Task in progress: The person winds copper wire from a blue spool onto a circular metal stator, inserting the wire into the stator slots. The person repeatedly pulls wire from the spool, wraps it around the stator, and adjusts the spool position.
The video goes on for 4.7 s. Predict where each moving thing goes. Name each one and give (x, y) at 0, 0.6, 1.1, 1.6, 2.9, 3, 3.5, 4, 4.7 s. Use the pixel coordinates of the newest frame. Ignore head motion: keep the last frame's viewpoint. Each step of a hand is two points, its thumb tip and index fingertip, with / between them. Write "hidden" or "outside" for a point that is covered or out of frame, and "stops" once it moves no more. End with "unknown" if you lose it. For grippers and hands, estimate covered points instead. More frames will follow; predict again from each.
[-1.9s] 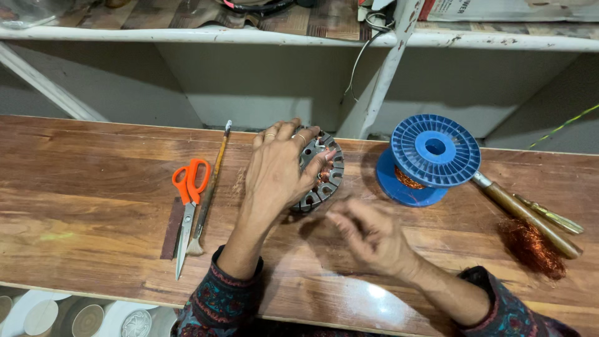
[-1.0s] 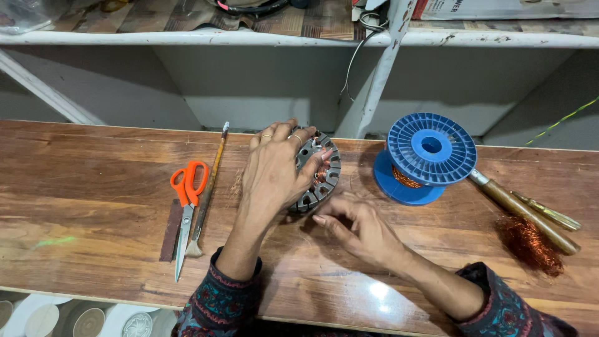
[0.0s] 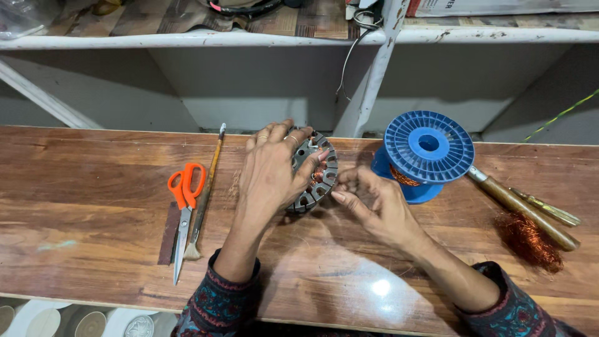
right hand: (337, 197)/(338, 185) (354, 227)/(336, 229) (384, 194)/(381, 194) (360, 205)/(347, 192) (343, 201)/(341, 183) (335, 210)/(332, 193) (367, 186)/(365, 193) (346, 210)/(347, 192) (376, 201)/(372, 209)

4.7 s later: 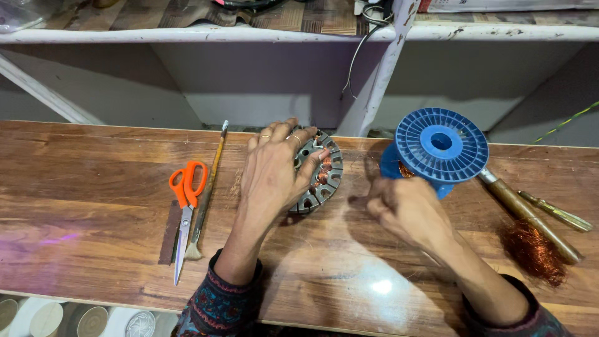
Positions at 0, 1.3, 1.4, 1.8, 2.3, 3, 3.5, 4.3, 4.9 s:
right hand: (380, 201)/(375, 209) (331, 223)/(323, 213) (334, 231)/(326, 225) (373, 212)/(377, 220) (344, 223)/(337, 209) (325, 230)/(326, 214) (383, 187)/(371, 198) (331, 220)/(330, 216) (358, 215)/(367, 220)

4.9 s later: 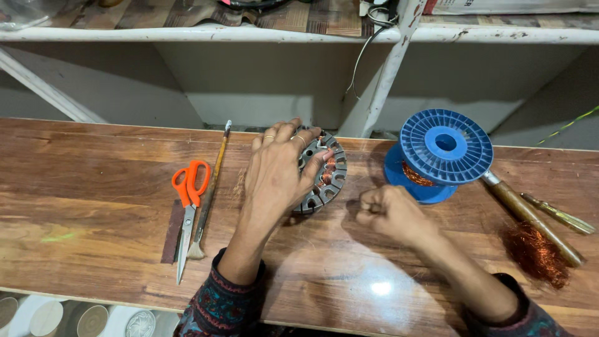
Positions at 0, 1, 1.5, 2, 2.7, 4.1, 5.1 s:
right hand: (359, 216)/(369, 221) (364, 214)/(360, 215) (360, 204)/(350, 189) (362, 224)/(347, 221) (351, 210)/(349, 195) (351, 208)/(347, 186) (354, 211)/(357, 197)

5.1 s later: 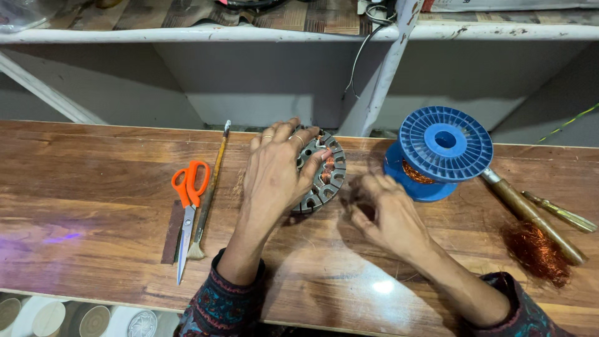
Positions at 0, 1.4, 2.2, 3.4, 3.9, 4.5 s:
right hand: (355, 210)/(358, 196) (346, 208)/(338, 198) (368, 206)/(355, 206) (362, 227)/(362, 239) (376, 212)/(384, 229) (423, 224)/(420, 239)

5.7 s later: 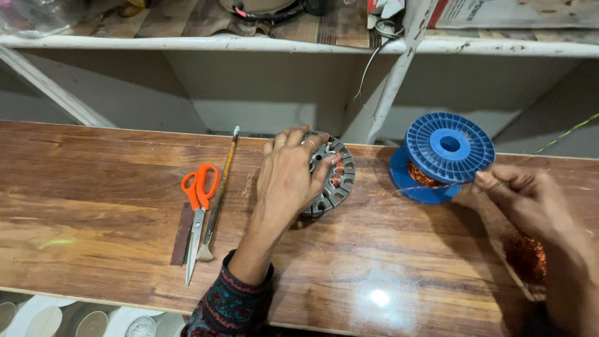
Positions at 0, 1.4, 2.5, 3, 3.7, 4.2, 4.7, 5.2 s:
round slotted metal stator: (314, 175) (309, 176) (264, 166) stops
blue spool of copper wire: (441, 160) (441, 160) (441, 160) (436, 133) (404, 164) (414, 181) (343, 116) (306, 97)
left hand: (333, 159)/(322, 136) (328, 163)/(326, 142) (458, 193)/(445, 86) (431, 155)/(392, 89) (343, 154)/(368, 141) (360, 189)/(377, 152) (268, 133)/(317, 94) (240, 123)/(280, 85)
right hand: (482, 180)/(473, 193) (436, 160)/(444, 165) (492, 178)/(484, 175) (522, 124)/(498, 128) (392, 197)/(416, 133) (407, 188)/(400, 168) (495, 145)/(487, 144) (469, 165)/(465, 159)

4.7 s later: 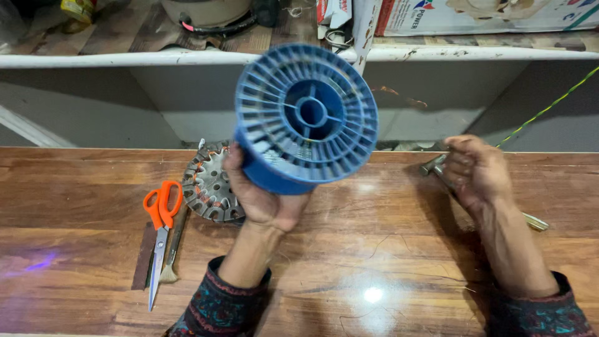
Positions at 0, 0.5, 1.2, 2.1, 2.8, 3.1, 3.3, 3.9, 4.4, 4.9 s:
blue spool of copper wire: (299, 126) (264, 108) (364, 173) (334, 140) (365, 201) (372, 232) (362, 224) (355, 212) (353, 209) (358, 251)
left hand: (228, 146)/(278, 104) (198, 138)/(241, 96) (307, 166)/(327, 155) (268, 135)/(336, 125) (314, 166)/(357, 160) (338, 240)/(367, 173) (333, 229)/(362, 169) (339, 218)/(350, 164) (342, 222)/(346, 162) (314, 251)/(374, 197)
right hand: (459, 144)/(452, 143) (437, 165)/(433, 158) (375, 203)/(382, 162) (391, 173)/(391, 167) (383, 192)/(380, 179) (404, 184)/(399, 179) (422, 173)/(413, 176) (440, 234)/(401, 205) (515, 180)/(508, 169) (480, 130)/(471, 130)

